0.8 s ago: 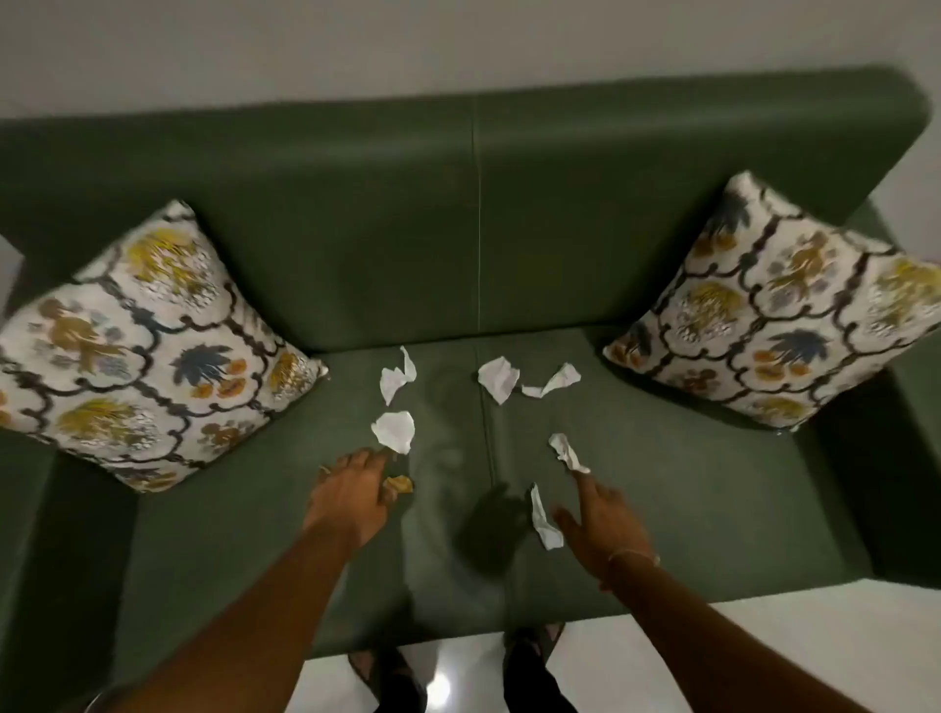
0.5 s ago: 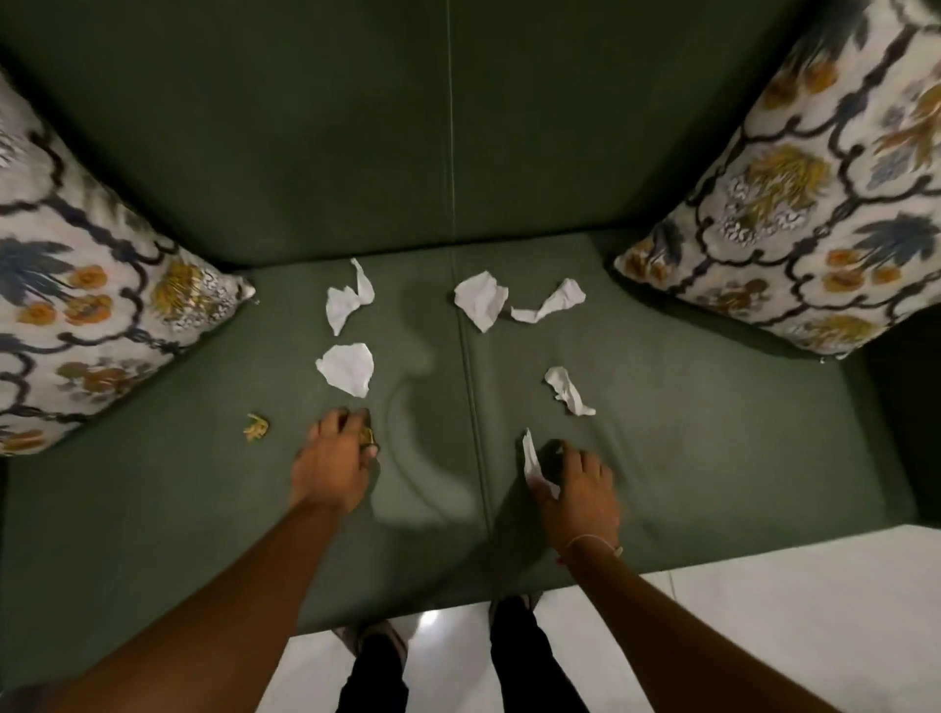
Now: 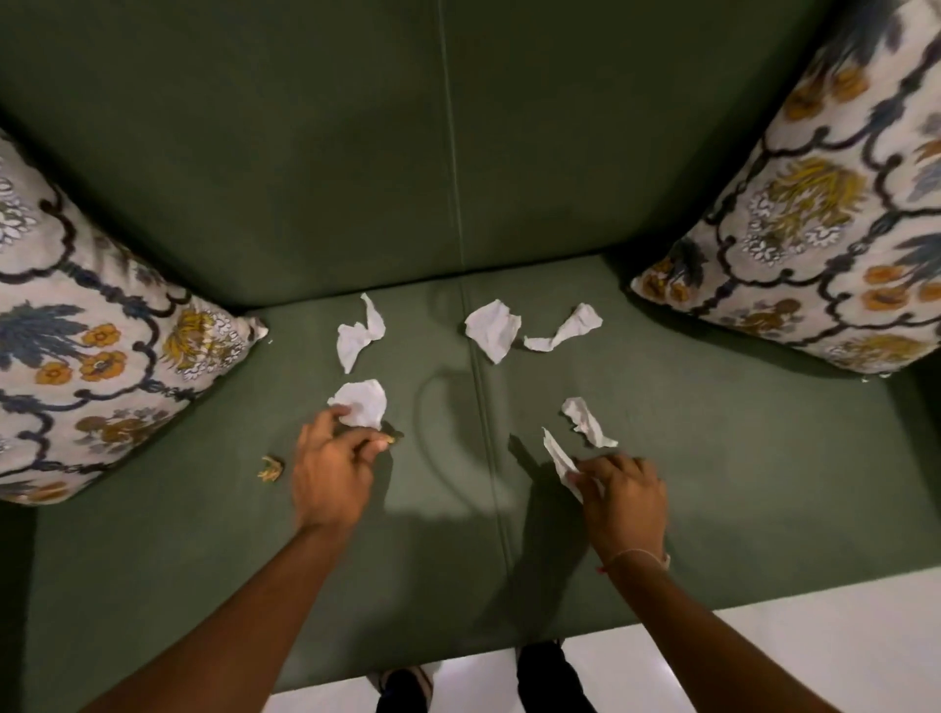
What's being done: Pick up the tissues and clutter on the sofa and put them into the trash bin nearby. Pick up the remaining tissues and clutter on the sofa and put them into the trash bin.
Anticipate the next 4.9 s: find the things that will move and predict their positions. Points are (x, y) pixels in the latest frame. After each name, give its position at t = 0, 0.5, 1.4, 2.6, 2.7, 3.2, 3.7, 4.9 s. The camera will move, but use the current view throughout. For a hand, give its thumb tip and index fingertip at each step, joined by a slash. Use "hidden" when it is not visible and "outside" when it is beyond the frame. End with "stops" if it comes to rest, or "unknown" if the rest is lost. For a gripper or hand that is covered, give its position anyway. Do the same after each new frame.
round white tissue: (360, 401) (378, 407) hidden hidden hidden hidden hidden hidden
long folded white tissue: (562, 460) (551, 419) outside hidden hidden hidden hidden hidden
yellow wrapper scrap: (385, 438) (391, 417) outside hidden hidden hidden hidden hidden
crumpled yellow wrapper: (271, 469) (271, 469) (271, 469) (271, 469) (271, 469) (274, 467) (357, 356) (149, 686)
white tissue with pointed tail: (357, 335) (357, 335) (357, 335) (357, 335) (357, 335) (357, 335) (360, 331) (182, 704)
wide crumpled white tissue: (493, 329) (493, 329) (493, 329) (493, 329) (493, 329) (493, 329) (488, 327) (279, 632)
long twisted white tissue: (566, 329) (566, 329) (566, 329) (566, 329) (566, 329) (554, 341) (522, 318) (269, 613)
left hand: (381, 448)/(380, 443) (388, 421)/(384, 420) outside (114, 654)/(123, 625) (180, 574)/(177, 547) (274, 488)/(268, 462) (350, 362)/(350, 356) (135, 709)/(141, 705)
right hand: (577, 474)/(580, 466) (570, 431)/(562, 421) outside (269, 587)/(273, 555) (348, 513)/(342, 488) (561, 354)/(561, 314) (519, 349)/(516, 341) (261, 632)/(269, 607)

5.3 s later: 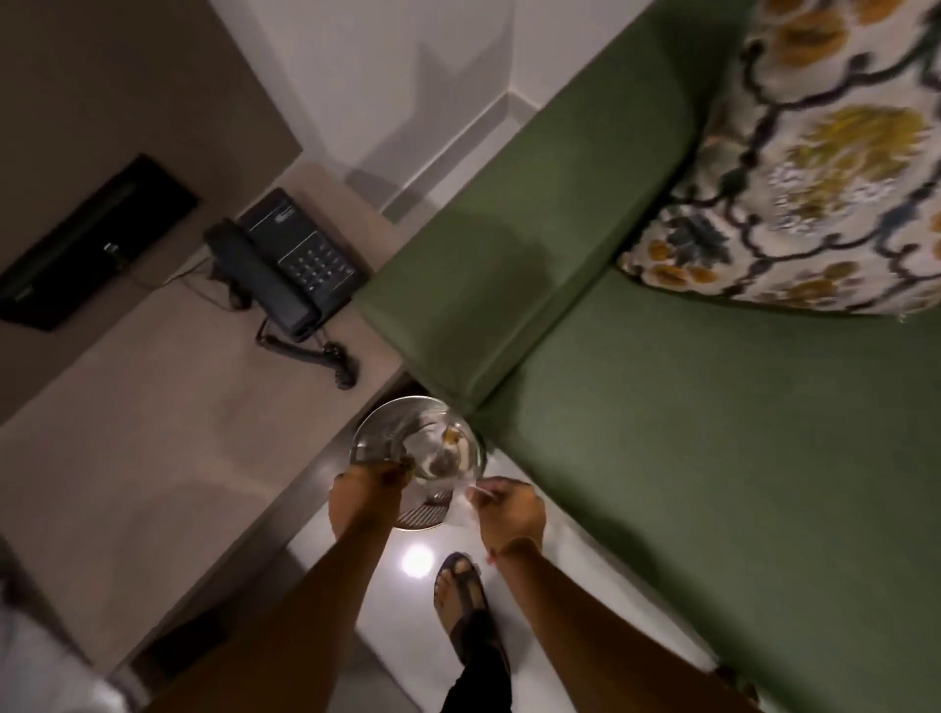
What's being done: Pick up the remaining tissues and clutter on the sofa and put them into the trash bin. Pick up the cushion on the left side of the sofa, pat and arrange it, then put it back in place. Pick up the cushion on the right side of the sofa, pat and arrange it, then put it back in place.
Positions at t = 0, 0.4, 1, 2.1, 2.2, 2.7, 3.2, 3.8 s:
floral patterned cushion: (823, 162) (823, 162) (823, 162) outside outside outside stops
left hand: (406, 468)/(392, 482) (370, 485)/(375, 476) (676, 365)/(630, 292) outside outside/(910, 246) outside outside outside
right hand: (469, 490)/(473, 488) (440, 478)/(453, 467) (854, 380)/(884, 323) outside outside outside outside outside

